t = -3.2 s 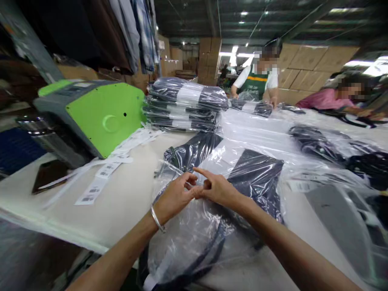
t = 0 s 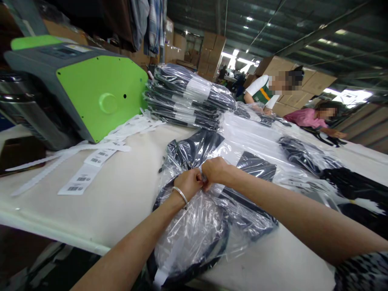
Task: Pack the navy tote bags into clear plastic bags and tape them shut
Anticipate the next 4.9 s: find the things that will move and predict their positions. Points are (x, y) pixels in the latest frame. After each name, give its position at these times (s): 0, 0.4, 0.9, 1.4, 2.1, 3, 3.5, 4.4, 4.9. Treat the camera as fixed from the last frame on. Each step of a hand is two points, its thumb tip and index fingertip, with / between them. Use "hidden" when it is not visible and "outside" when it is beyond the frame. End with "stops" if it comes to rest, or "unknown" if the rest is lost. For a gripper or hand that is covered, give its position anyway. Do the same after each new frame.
left hand: (201, 184)/(199, 183) (203, 183)/(199, 183) (207, 184)/(198, 182) (210, 185)/(200, 183) (207, 183)/(199, 182) (175, 161)/(174, 162) (177, 164)/(175, 164) stops
right hand: (202, 190)/(204, 178) (246, 174)/(250, 156) (374, 247)/(367, 251) outside outside (206, 186)/(205, 182) (202, 187)/(202, 176) (202, 185)/(204, 166) (200, 174)/(206, 148)

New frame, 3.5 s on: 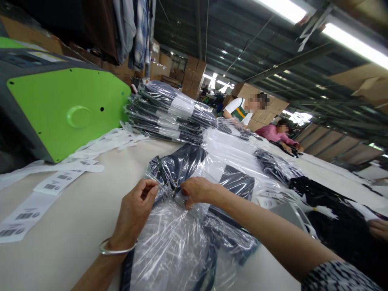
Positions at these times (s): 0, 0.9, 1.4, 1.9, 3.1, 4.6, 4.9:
navy tote bag in clear plastic bag: (195, 205) (195, 208) (197, 207) (199, 201) (198, 201) hidden (178, 224)
left hand: (159, 187)/(157, 187) (158, 188)/(155, 188) (157, 188)/(154, 188) (153, 186)/(149, 185) (171, 181)/(167, 168) unknown
right hand: (186, 210)/(186, 196) (187, 208)/(188, 184) (185, 195)/(190, 166) (167, 193)/(172, 173) (226, 215)/(227, 197) (262, 270)/(257, 252) (248, 257)/(243, 257)

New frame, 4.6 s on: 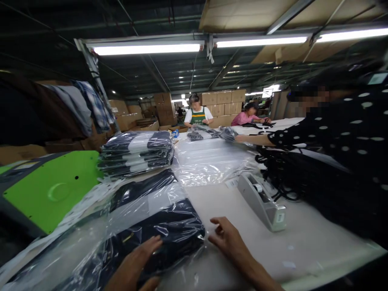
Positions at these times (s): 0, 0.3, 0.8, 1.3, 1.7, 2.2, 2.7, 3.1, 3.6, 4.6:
right hand: (213, 236)/(209, 224) (202, 232)/(200, 234) (198, 232)/(194, 229) (189, 235)/(191, 230) (187, 231)/(192, 229) (191, 234)/(190, 234) (190, 223)/(188, 228) (186, 229)/(188, 231) (185, 230)/(185, 230) (178, 224)/(181, 230)

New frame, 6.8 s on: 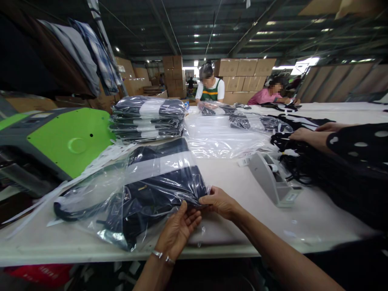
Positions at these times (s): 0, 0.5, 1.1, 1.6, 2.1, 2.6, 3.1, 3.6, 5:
navy tote bag in clear plastic bag: (153, 183) (151, 185) (153, 183) (151, 183) (152, 187) (150, 185) (146, 187) (143, 190) (152, 209)
left hand: (186, 202)/(191, 205) (194, 204)/(193, 204) (196, 205)/(190, 199) (195, 204)/(189, 199) (196, 201)/(190, 200) (197, 199)/(193, 204) (191, 197)/(189, 200) (187, 202)/(185, 207) (100, 200)/(105, 196)
right hand: (199, 202)/(199, 196) (203, 208)/(197, 200) (269, 175)/(269, 177) (296, 177)/(298, 182) (291, 209)/(295, 215) (197, 202)/(201, 211) (191, 217)/(199, 213) (197, 210)/(202, 205) (211, 239)/(213, 233)

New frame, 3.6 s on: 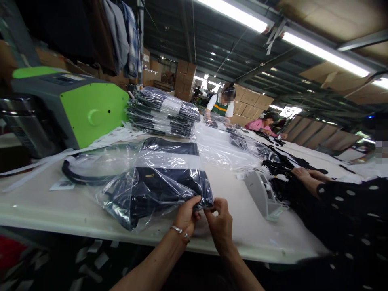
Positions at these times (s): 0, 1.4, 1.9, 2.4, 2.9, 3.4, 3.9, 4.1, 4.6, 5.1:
navy tote bag in clear plastic bag: (161, 176) (168, 196) (184, 182) (183, 182) (180, 182) (181, 180) (181, 175) stops
left hand: (201, 197)/(198, 200) (118, 176)/(118, 174) (173, 209)/(164, 219) unknown
right hand: (208, 205)/(213, 202) (224, 230)/(222, 227) (211, 245)/(209, 221) (196, 229)/(194, 229) (191, 230)/(189, 221) (188, 236)/(185, 215) (188, 221)/(186, 220) (191, 221)/(186, 220) (191, 215)/(189, 220) (195, 232)/(186, 224)

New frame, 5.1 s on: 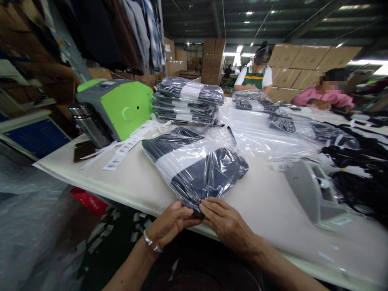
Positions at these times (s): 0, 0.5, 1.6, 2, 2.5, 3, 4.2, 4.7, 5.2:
navy tote bag in clear plastic bag: (193, 163) (195, 163) (198, 161) (201, 161) (202, 162) (200, 161) (193, 163) (190, 165) (187, 163)
left hand: (198, 209)/(199, 204) (201, 199)/(196, 199) (199, 191)/(197, 193) (201, 191)/(204, 198) (201, 189)/(198, 187) (198, 192)/(197, 194) (205, 203)/(204, 200) (204, 206)/(202, 199) (202, 207)/(196, 200)
right hand: (205, 220)/(196, 210) (224, 213)/(218, 222) (220, 205)/(210, 203) (208, 198)/(205, 198) (215, 206)/(207, 195) (203, 200)/(204, 199) (207, 198)/(205, 201) (235, 198)/(232, 198) (340, 197)/(341, 204)

